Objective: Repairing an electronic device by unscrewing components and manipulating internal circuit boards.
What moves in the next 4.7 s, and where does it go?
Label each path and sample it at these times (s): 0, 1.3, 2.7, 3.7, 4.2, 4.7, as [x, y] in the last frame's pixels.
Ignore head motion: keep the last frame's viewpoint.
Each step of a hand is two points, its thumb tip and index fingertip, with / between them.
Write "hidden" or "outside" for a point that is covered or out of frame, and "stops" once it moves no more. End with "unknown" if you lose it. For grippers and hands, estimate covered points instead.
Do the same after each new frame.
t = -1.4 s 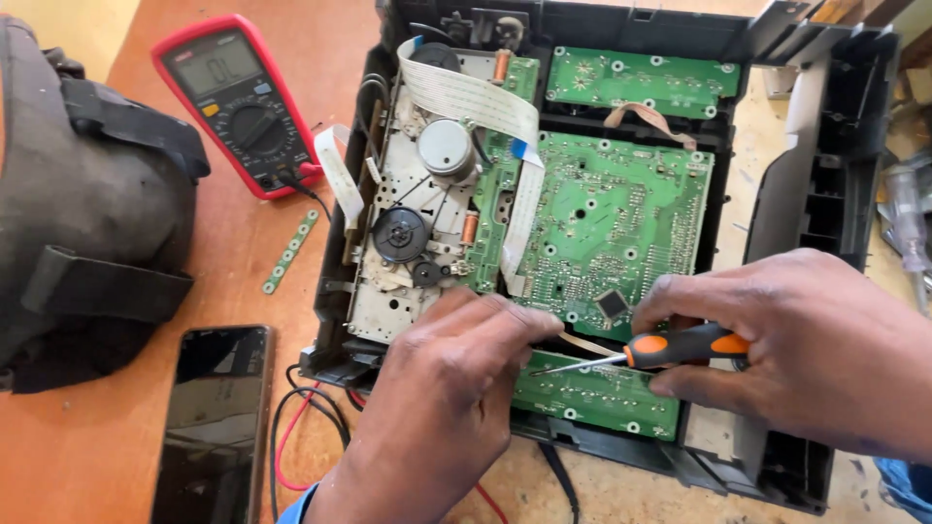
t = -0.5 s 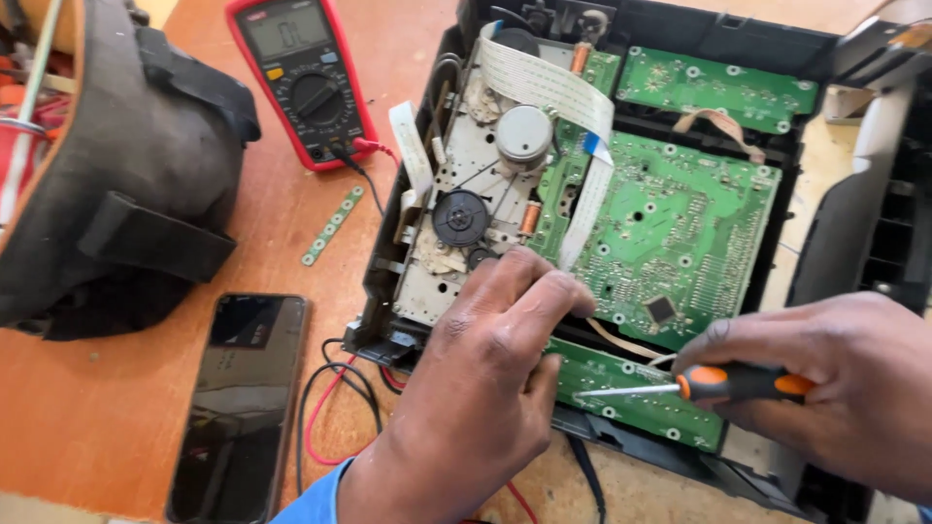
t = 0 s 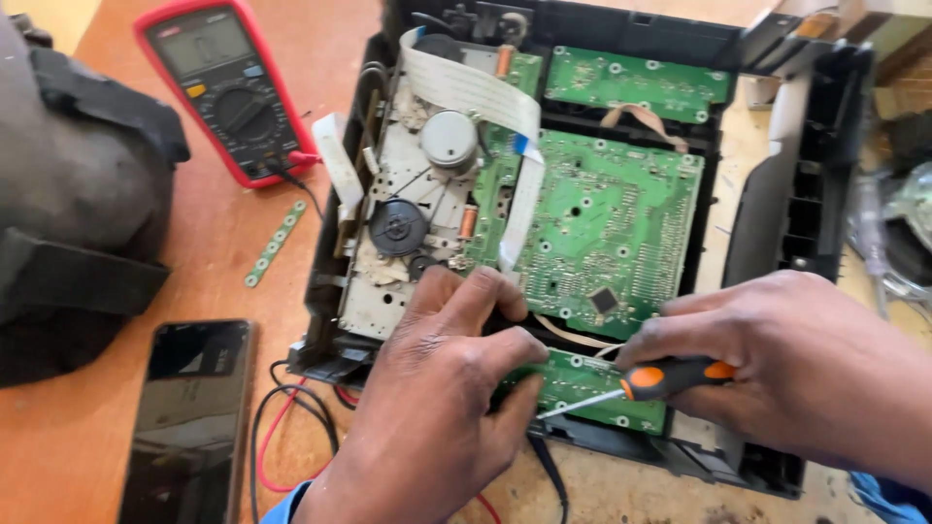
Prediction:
orange and black screwdriver: [647, 381] [633, 342] outside outside outside outside
left hand: [541, 374]/[537, 370] [547, 367]/[555, 338] [600, 358]/[595, 339] [924, 470]/outside outside outside
right hand: [655, 398]/[629, 373] [645, 367]/[674, 336] outside/[916, 338] outside outside outside

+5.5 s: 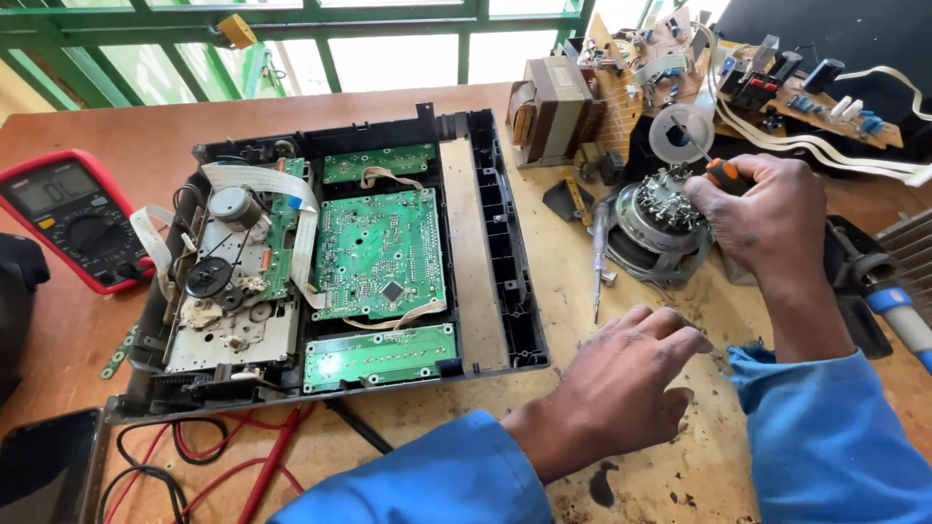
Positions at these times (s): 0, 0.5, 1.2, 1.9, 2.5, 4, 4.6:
orange and black screwdriver: [721, 172] [761, 151] [480, 284] [470, 330] [469, 339] [475, 333] [467, 347]
left hand: [681, 398]/[705, 347] [769, 443]/[787, 399] [401, 357]/[398, 336] [376, 356]/[394, 346] stops
right hand: [692, 183]/[710, 202] [723, 141]/[732, 152] [453, 323]/[456, 314] [454, 347]/[456, 348] [460, 336]/[451, 346] [463, 330]/[455, 333] [475, 344]/[447, 332]

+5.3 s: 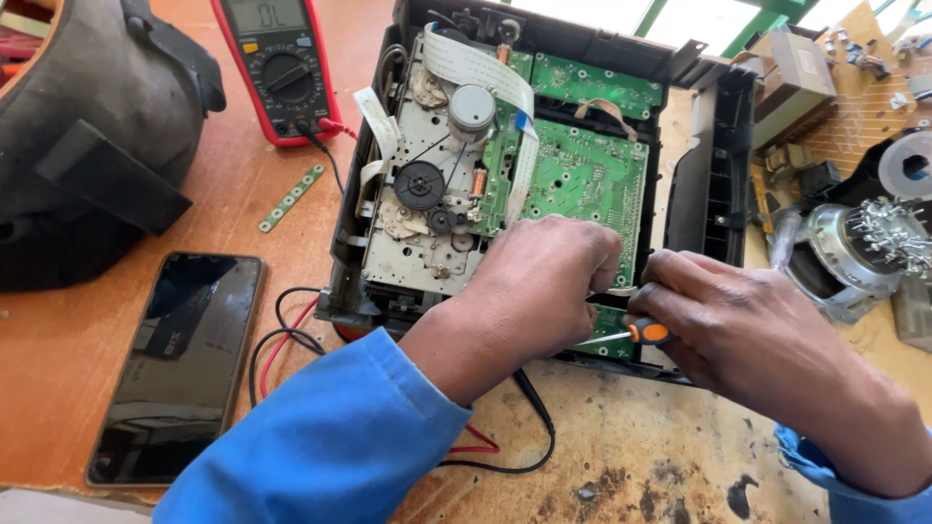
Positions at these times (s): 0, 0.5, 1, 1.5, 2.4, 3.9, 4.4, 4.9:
orange and black screwdriver: [645, 332] [645, 331] [648, 337] [694, 326] [652, 345] [638, 341] stops
right hand: [668, 334]/[638, 308] [668, 335]/[647, 308] [676, 344]/[647, 318] [668, 342]/[656, 305] [664, 345]/[637, 337] [658, 356]/[639, 313] [660, 357]/[641, 311] [659, 346]/[632, 312]

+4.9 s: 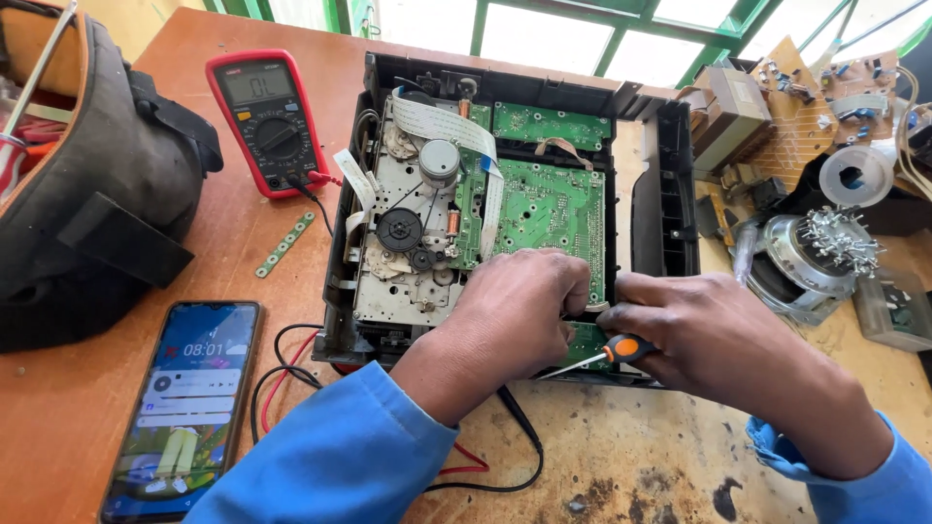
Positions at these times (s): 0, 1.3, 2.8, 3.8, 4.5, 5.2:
orange and black screwdriver: [619, 349] [685, 285] [642, 315] [641, 323] stops
left hand: [546, 328]/[568, 315] [564, 336]/[589, 330] [554, 332]/[573, 313] [557, 336]/[574, 314] [556, 336]/[574, 325] [553, 341]/[569, 334]
right hand: [633, 355]/[604, 325] [643, 318]/[630, 314] [619, 333]/[611, 321] [623, 340]/[615, 326] [614, 341]/[620, 325] [622, 334]/[617, 327]

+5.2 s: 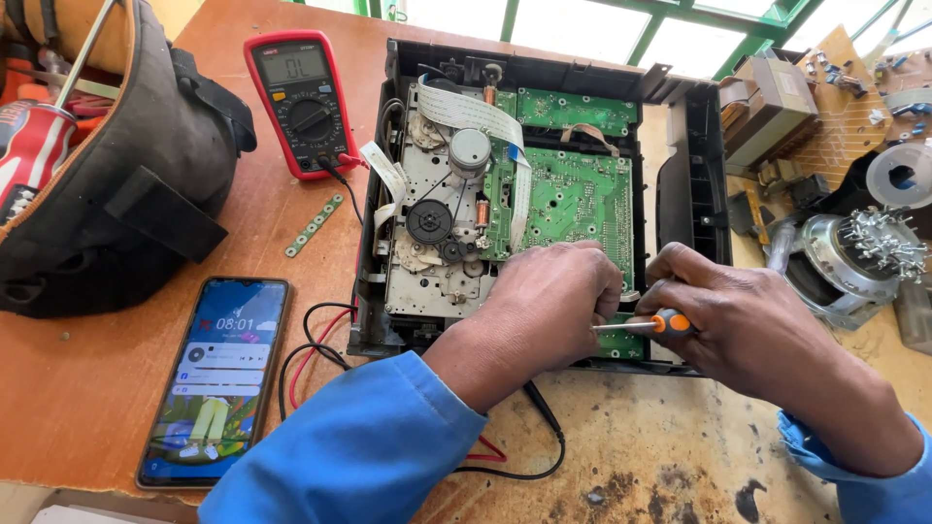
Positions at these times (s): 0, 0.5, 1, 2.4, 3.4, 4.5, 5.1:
orange and black screwdriver: [667, 323] [672, 325] [671, 326] [663, 328] [671, 318] [767, 326] [762, 335]
left hand: [578, 331]/[595, 325] [579, 329]/[598, 326] [598, 332]/[614, 320] [585, 329]/[618, 321] [592, 325]/[621, 317] [590, 326]/[639, 314] [592, 329]/[639, 313]
right hand: [649, 327]/[644, 320] [660, 336]/[646, 322] [654, 334]/[644, 314] [656, 340]/[642, 319] [635, 340]/[635, 310] [749, 347]/[771, 305] [749, 360]/[766, 323]

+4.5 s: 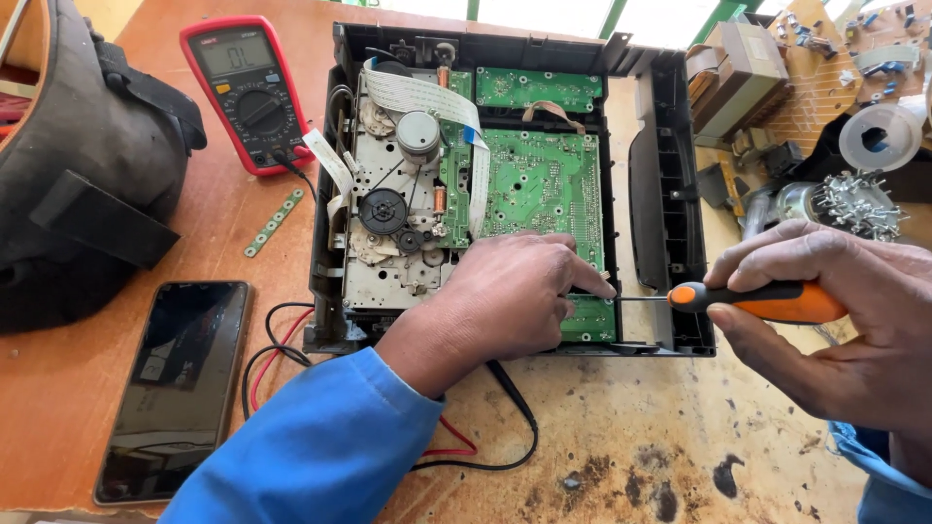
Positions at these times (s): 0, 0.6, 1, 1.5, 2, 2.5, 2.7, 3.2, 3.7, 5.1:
orange and black screwdriver: [728, 300] [723, 309] [721, 308] [714, 299] [699, 295] [701, 284] [695, 299] [693, 287] [687, 299] [686, 295]
right hand: [711, 322]/[731, 277] [712, 335]/[727, 296] [701, 334]/[723, 282] [704, 300]/[723, 260] [722, 262]/[733, 278] [743, 287]/[747, 236] [715, 266]/[720, 270] [728, 286]/[730, 259] [707, 269]/[731, 263] [688, 266]/[719, 245]

